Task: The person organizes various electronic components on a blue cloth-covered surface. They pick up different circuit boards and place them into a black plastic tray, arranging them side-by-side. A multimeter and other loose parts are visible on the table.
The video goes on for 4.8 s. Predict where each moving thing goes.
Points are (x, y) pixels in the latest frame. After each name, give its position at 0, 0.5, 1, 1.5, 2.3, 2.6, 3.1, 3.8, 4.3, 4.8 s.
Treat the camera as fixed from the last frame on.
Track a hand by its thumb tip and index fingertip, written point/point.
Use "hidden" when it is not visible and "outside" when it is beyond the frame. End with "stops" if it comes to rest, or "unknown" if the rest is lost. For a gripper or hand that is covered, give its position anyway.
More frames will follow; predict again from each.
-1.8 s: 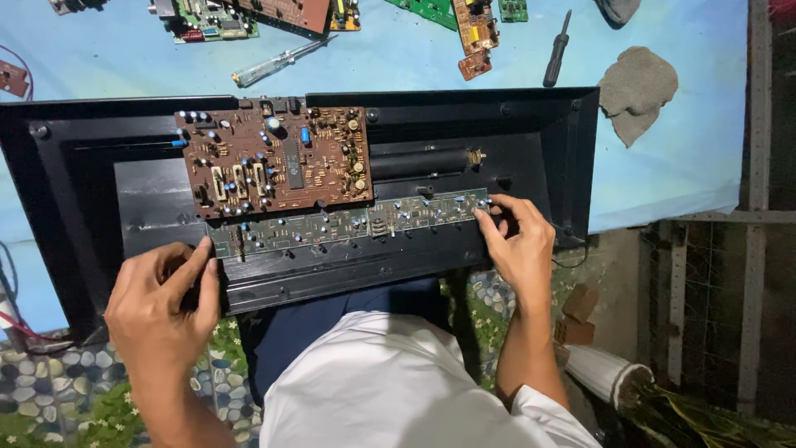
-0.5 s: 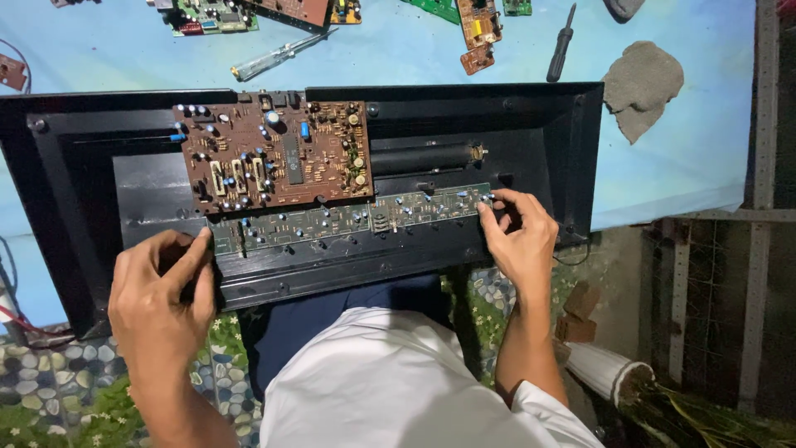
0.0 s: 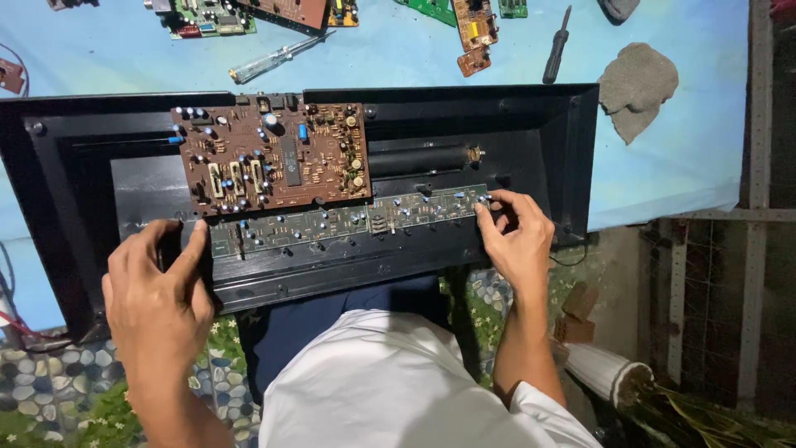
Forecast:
left hand: (194, 279)/(203, 228) (187, 273)/(193, 232) (196, 279)/(203, 229) (191, 272)/(191, 228) (184, 274)/(185, 227) (188, 273)/(191, 231) (188, 275)/(191, 233) (200, 260)/(194, 241) (204, 275)/(193, 246) (197, 270)/(178, 239)
right hand: (481, 209)/(491, 196) (480, 210)/(491, 195) (483, 210)/(494, 196) (482, 209)/(495, 192) (348, 237)/(345, 208) (348, 224)/(348, 216) (354, 223)/(348, 218) (344, 224)/(343, 219) (349, 224)/(343, 221) (351, 224)/(342, 220)

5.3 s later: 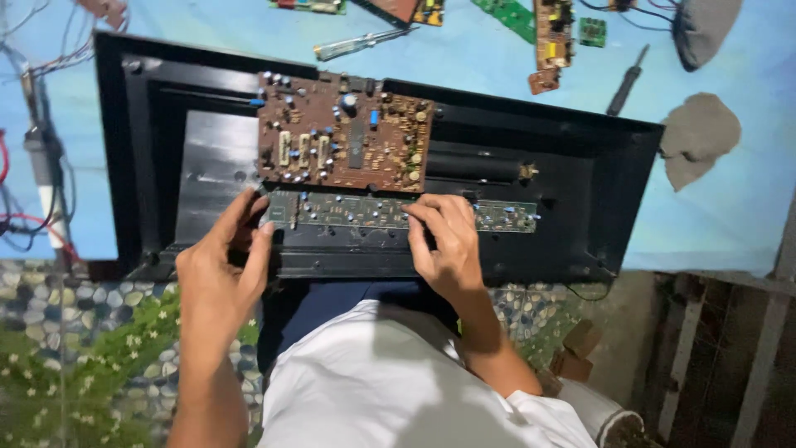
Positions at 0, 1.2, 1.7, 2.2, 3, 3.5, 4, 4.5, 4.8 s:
small tan circuit board with yellow block: (553, 34) (553, 34) (553, 34) (553, 34) (560, 23) (659, 34) (592, 195) (582, 196) (583, 193)
left hand: (265, 230)/(253, 195) (313, 241)/(325, 211) (309, 251)/(322, 223) (320, 272)/(337, 257) (310, 247)/(321, 241) (310, 244)/(320, 239) (317, 252)/(328, 243) (314, 248)/(324, 241) (313, 247)/(322, 239)
right hand: (411, 216)/(403, 210) (502, 241)/(508, 226) (515, 257)/(530, 237) outside (546, 59)/(606, 28) (638, 77)/(685, 39) (580, 220)/(619, 209) (572, 219)/(611, 212) (578, 224)/(612, 213)

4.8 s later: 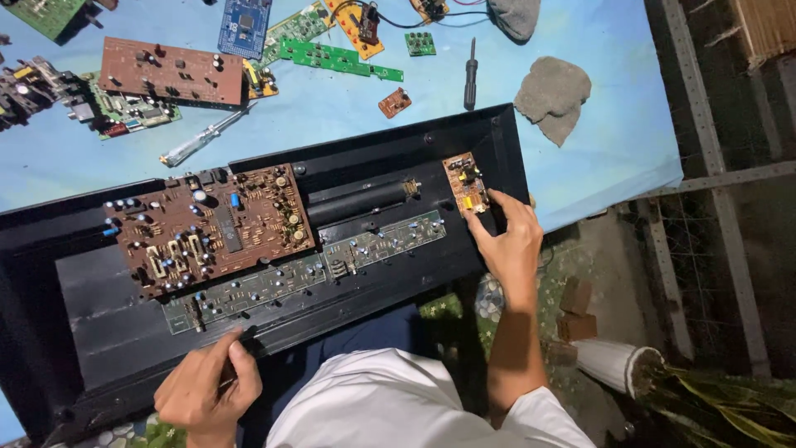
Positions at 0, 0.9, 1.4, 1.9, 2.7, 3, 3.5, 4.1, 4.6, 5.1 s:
small tan circuit board with yellow block: (465, 184) (462, 181) (459, 182) (448, 178) (437, 176) (442, 174) (442, 174) (440, 174) (441, 176) (425, 190)
right hand: (470, 213)/(493, 193) (475, 208)/(487, 189) (471, 208)/(481, 191) (480, 178)/(475, 158) (462, 180)/(475, 161) (463, 181)/(475, 165) (462, 182)/(473, 169) (465, 184)/(473, 170) (468, 186)/(475, 170) (459, 147)/(464, 122)

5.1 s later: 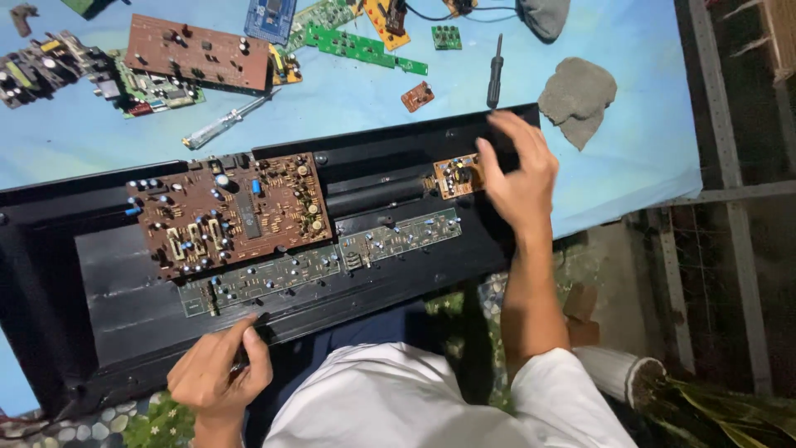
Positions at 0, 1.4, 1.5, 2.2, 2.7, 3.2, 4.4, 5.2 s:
reddish-brown rectangular circuit board: (198, 52) (198, 52) (198, 52) (190, 47) (276, 31) (512, 225) (256, 298) (95, 300)
left hand: (241, 326)/(250, 314) (236, 326)/(243, 318) (233, 326)/(240, 319) (226, 333)/(231, 326) (227, 333)/(233, 325) (241, 327)/(250, 317) (129, 382)/(128, 370) outside
right hand: (482, 146)/(490, 121) (365, 51)/(366, 18) (332, 47)/outside (239, 91)/(223, 18) (335, 98)/(313, 1) (528, 258)/(535, 214) (296, 342)/(288, 294) (103, 403)/(87, 354)

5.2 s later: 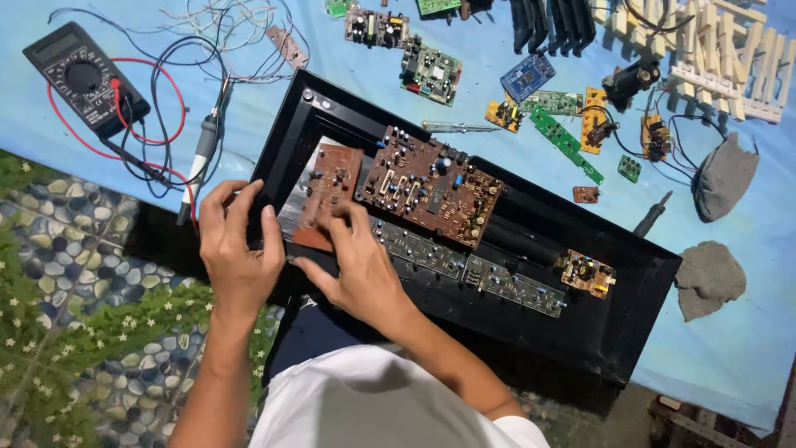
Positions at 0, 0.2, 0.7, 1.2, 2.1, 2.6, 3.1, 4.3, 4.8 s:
brown circuit board with dark green underside: outside outside outside outside outside outside (552, 26) hidden (577, 84)
right hand: (298, 262)/(319, 224) (309, 248)/(304, 226) (322, 249)/(301, 228) (441, 186)/(439, 161) outside (510, 22)/outside (560, 55)/(582, 9) outside outside

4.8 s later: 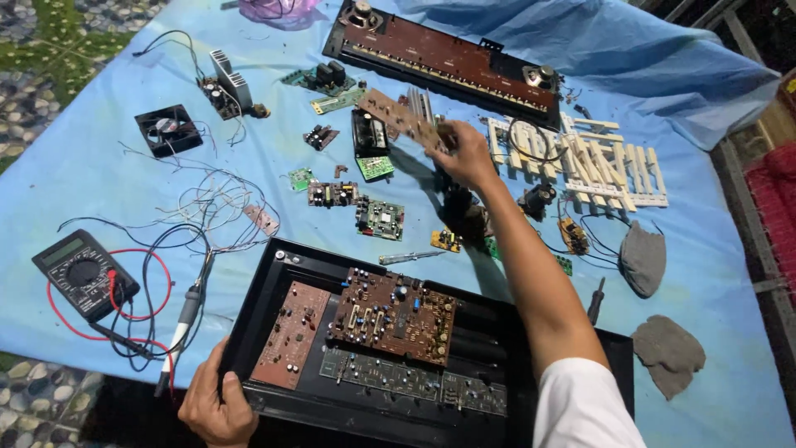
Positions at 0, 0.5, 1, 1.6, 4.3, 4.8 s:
long light-brown circuit board: (400, 121) (397, 191) stops
small yellow circuit board with wires: (573, 235) (573, 235) (573, 235) hidden (589, 241) (572, 256)
left hand: (233, 378)/(228, 342) (233, 381)/(231, 341) (232, 380)/(230, 347) (232, 393)/(222, 360) unknown
right hand: (429, 160)/(440, 130) (420, 151)/(421, 143) (397, 127)/(409, 131) (476, 159)/(466, 162) (593, 266)/(602, 252) (563, 265)/(567, 260)

